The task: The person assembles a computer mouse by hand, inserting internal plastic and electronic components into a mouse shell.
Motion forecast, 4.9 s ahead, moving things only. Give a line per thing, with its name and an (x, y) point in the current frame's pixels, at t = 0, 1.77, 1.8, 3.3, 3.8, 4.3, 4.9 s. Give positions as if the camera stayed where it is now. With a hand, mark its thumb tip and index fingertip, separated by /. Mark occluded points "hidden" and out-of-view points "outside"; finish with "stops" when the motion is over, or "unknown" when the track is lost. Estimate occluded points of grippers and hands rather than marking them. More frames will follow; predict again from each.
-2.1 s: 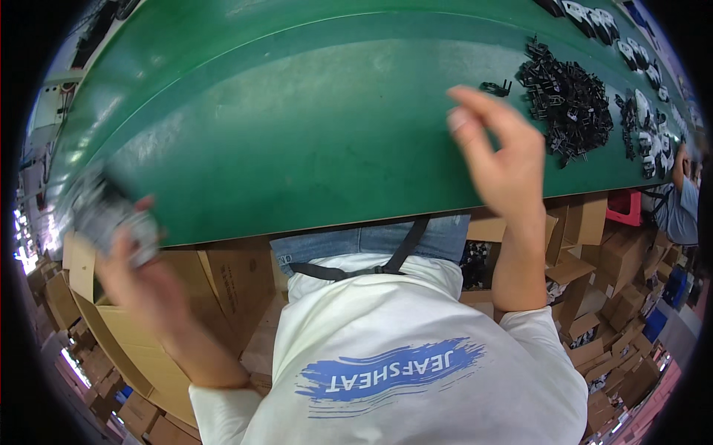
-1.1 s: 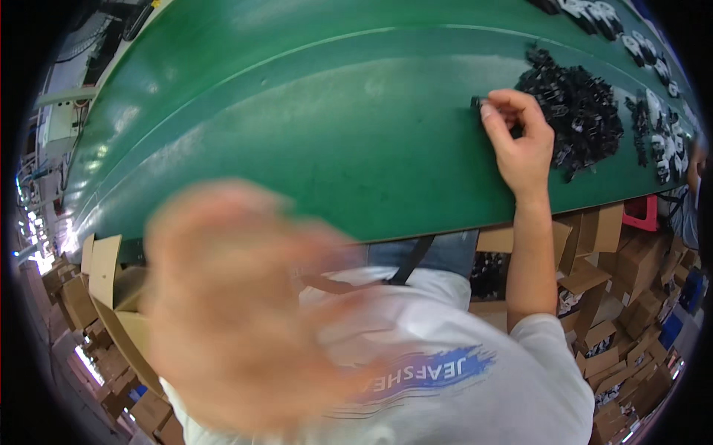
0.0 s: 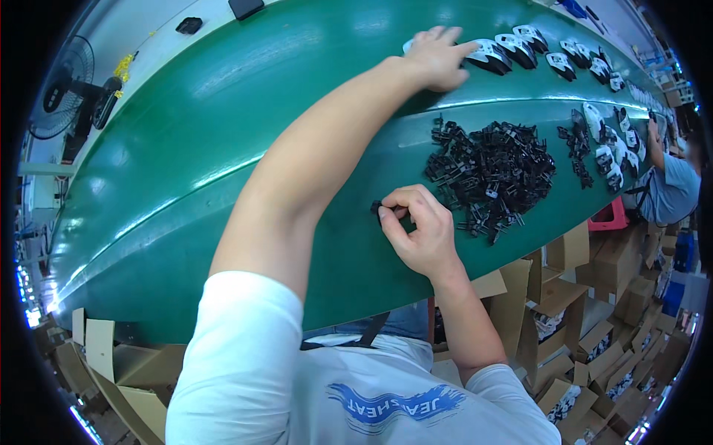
white and black mouse shell: (423, 49) (295, 279) (294, 277) (116, 332) hidden hidden hidden
white and black mouse shell: (488, 56) (488, 56) (488, 56) (488, 56) (488, 56) (488, 56) (403, 66)
small black plastic bracket: (379, 208) (286, 286) (285, 284) (115, 333) hidden hidden hidden
small black plastic bracket: hidden hidden hidden hidden (430, 138) (430, 138) (409, 117)
left hand: (470, 66)/(481, 44) (285, 293)/(291, 247) (289, 293)/(290, 247) (122, 350)/(114, 330) (109, 397)/(106, 397) (298, 64)/(303, 34) (414, 81)/(407, 44)
right hand: (388, 210)/(391, 203) (314, 280)/(314, 240) (314, 281)/(313, 241) (386, 226)/(392, 190) (422, 182)/(418, 163) (414, 200)/(416, 191) (429, 117)/(429, 112)

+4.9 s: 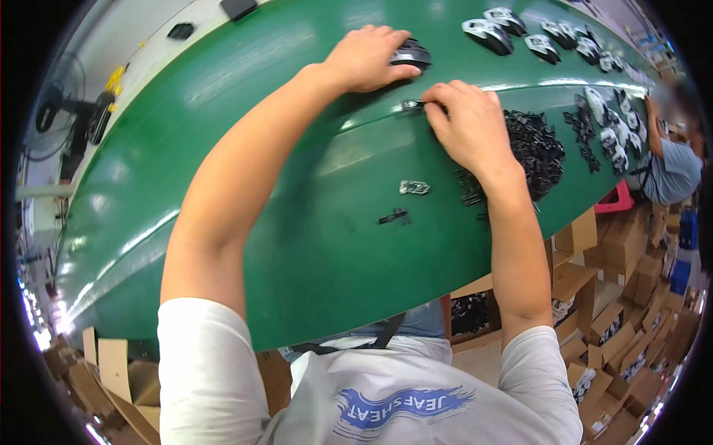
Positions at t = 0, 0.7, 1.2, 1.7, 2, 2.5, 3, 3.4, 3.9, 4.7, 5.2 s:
white and black mouse shell: (403, 56) (277, 289) (294, 301) (309, 300) (315, 302) (321, 306) (316, 305) (309, 309) (319, 294) (310, 285) (121, 387)
small black plastic bracket: (413, 107) (292, 282) (311, 289) (317, 292) (317, 294) (321, 298) (316, 293) (312, 293) (321, 284) (317, 271) (117, 384)
left hand: (413, 71)/(401, 34) (226, 265)/(274, 236) (249, 272)/(296, 265) (260, 288)/(312, 259) (259, 292)/(314, 260) (265, 299)/(320, 264) (266, 299)/(316, 272) (253, 301)/(304, 270) (316, 311)/(308, 266) (304, 291)/(296, 266) (129, 398)/(121, 380)
right hand: (434, 105)/(433, 100) (312, 281)/(302, 276) (333, 281)/(311, 287) (326, 290)/(311, 296) (332, 295)/(320, 303) (342, 307)/(332, 306) (338, 312)/(318, 309) (334, 320)/(315, 296) (331, 291)/(318, 258) (322, 291)/(311, 244) (407, 207)/(414, 186)

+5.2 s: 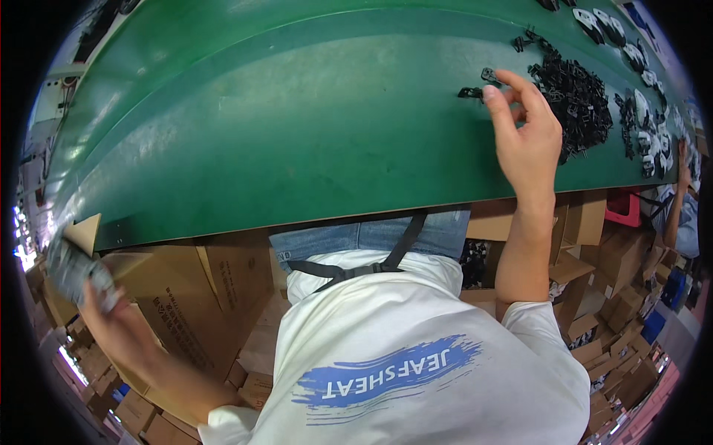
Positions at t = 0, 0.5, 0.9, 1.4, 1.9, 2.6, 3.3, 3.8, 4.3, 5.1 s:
white and black mouse shell: outside outside outside outside (425, 97) (410, 142) (415, 135) (389, 139) (382, 149) (382, 164)
small black plastic bracket: (470, 93) (485, 85) (491, 86) (481, 89) (480, 92) (416, 135) (417, 134) (389, 137) (382, 145) (378, 162)
left hand: (87, 289)/(83, 267) (71, 323)/(71, 319) outside outside (332, 98)/(401, 79) (370, 146)/(396, 115) (359, 149)/(389, 106) (374, 157)/(372, 120) (367, 159)/(358, 128) (359, 189)/(351, 135)
right hand: (491, 92)/(497, 77) (474, 99)/(478, 88) (478, 100)/(479, 82) (476, 97)/(478, 85) (453, 115)/(489, 85) (419, 143)/(436, 133) (434, 145)/(451, 84) (406, 169)/(424, 97) (390, 161)/(410, 95) (393, 171)/(386, 110)

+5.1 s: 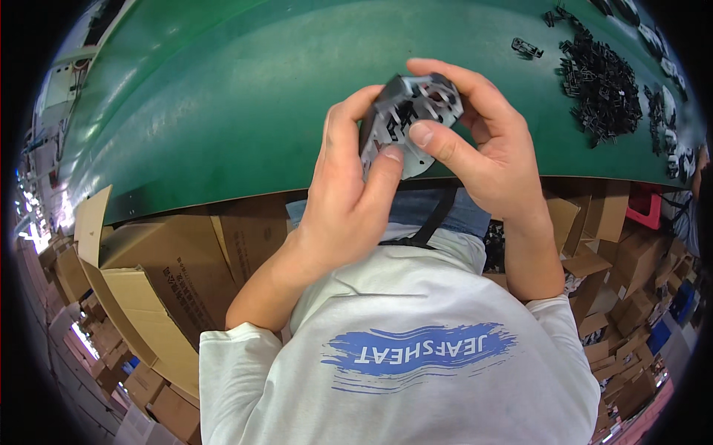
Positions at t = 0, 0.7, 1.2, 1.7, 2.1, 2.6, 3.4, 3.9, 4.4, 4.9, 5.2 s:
white and black mouse shell: (408, 122) (419, 182) (90, 297) hidden hidden hidden hidden hidden hidden hidden hidden
white and black mouse shell: outside outside outside outside outside outside (433, 97) (446, 111) (455, 126) (426, 114) (413, 107)
small black plastic bracket: (403, 117) (126, 259) (88, 295) hidden hidden hidden hidden hidden hidden hidden hidden
small black plastic bracket: (526, 48) (526, 48) (526, 48) (518, 57) (514, 51) (513, 50) (425, 66) (445, 99) (452, 119) (425, 112) (409, 102)
left hand: (381, 152)/(374, 94) (401, 177)/(387, 154) (96, 294)/(89, 290) (119, 298)/(121, 292) unknown
right hand: (419, 132)/(413, 68) (411, 170)/(427, 142) (532, 41)/(538, 36) (523, 60)/(519, 46) (509, 63)/(517, 58) (508, 63)/(515, 58) (431, 82)/(452, 71) (458, 113)/(464, 105) (479, 118)/(490, 64) (440, 109)/(456, 63) (426, 135)/(441, 60)

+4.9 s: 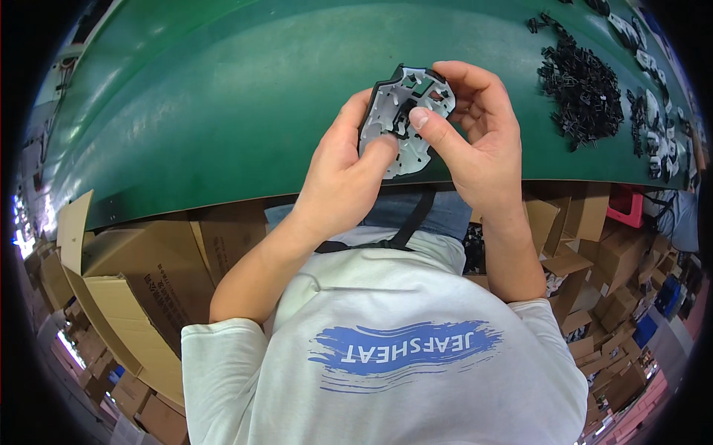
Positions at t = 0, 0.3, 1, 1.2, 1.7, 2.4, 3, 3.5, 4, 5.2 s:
white and black mouse shell: (403, 120) (390, 112) (396, 103) (370, 103) (75, 322) hidden hidden hidden hidden hidden
white and black mouse shell: hidden hidden hidden hidden hidden hidden outside (452, 40) (442, 73) (395, 88)
small black plastic bracket: (402, 118) (387, 108) (395, 101) (369, 101) hidden hidden hidden hidden hidden hidden
small black plastic bracket: (535, 24) (535, 24) (535, 24) (535, 24) (530, 22) (506, 51) (477, 86) (423, 61) (428, 81) (393, 89)
left hand: (391, 139)/(395, 93) (370, 129)/(371, 92) (375, 117)/(376, 78) (347, 127)/(347, 83) (73, 316)/(71, 313) outside outside (362, 54)/(418, 48) (389, 69)/(417, 61) (375, 109)/(374, 73)
right hand: (417, 115)/(435, 69) (402, 140)/(420, 66) (403, 120)/(427, 57) (383, 134)/(404, 54) (531, 22)/(536, 14) (485, 95)/(486, 77) (489, 91)/(493, 69) (438, 74)/(463, 66) (451, 86)/(461, 63) (403, 110)/(437, 36)

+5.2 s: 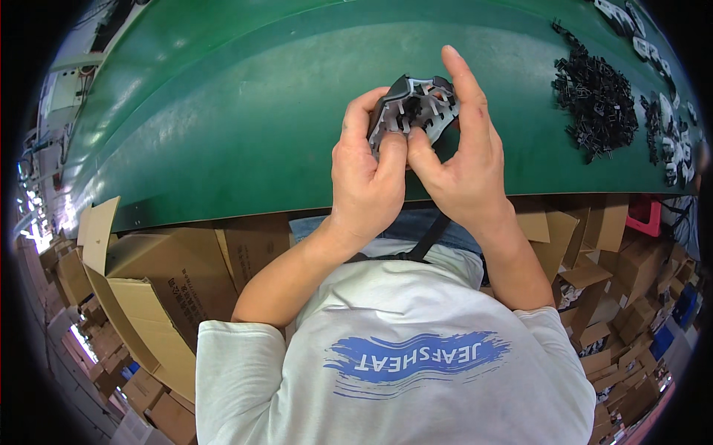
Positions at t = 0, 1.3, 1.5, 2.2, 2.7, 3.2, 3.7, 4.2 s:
white and black mouse shell: (412, 113) (123, 321) hidden hidden hidden hidden hidden hidden
white and black mouse shell: outside outside outside outside outside (395, 80) (428, 113) (428, 118)
small black plastic bracket: (558, 28) (541, 12) (538, 9) (513, 1) (480, 22) (405, 82) (430, 94) (424, 112)
left hand: (395, 129)/(394, 94) (104, 343)/(101, 339) (92, 304)/(90, 301) outside outside (337, 92)/(395, 66) (378, 116)/(429, 92) (381, 120)/(433, 98)
right hand: (422, 129)/(451, 58) (546, 29)/(549, 27) (544, 35)/(543, 24) (531, 14)/(533, 4) (520, 21)/(512, 8) (421, 87)/(426, 54) (438, 105)/(459, 81) (440, 123)/(444, 93)

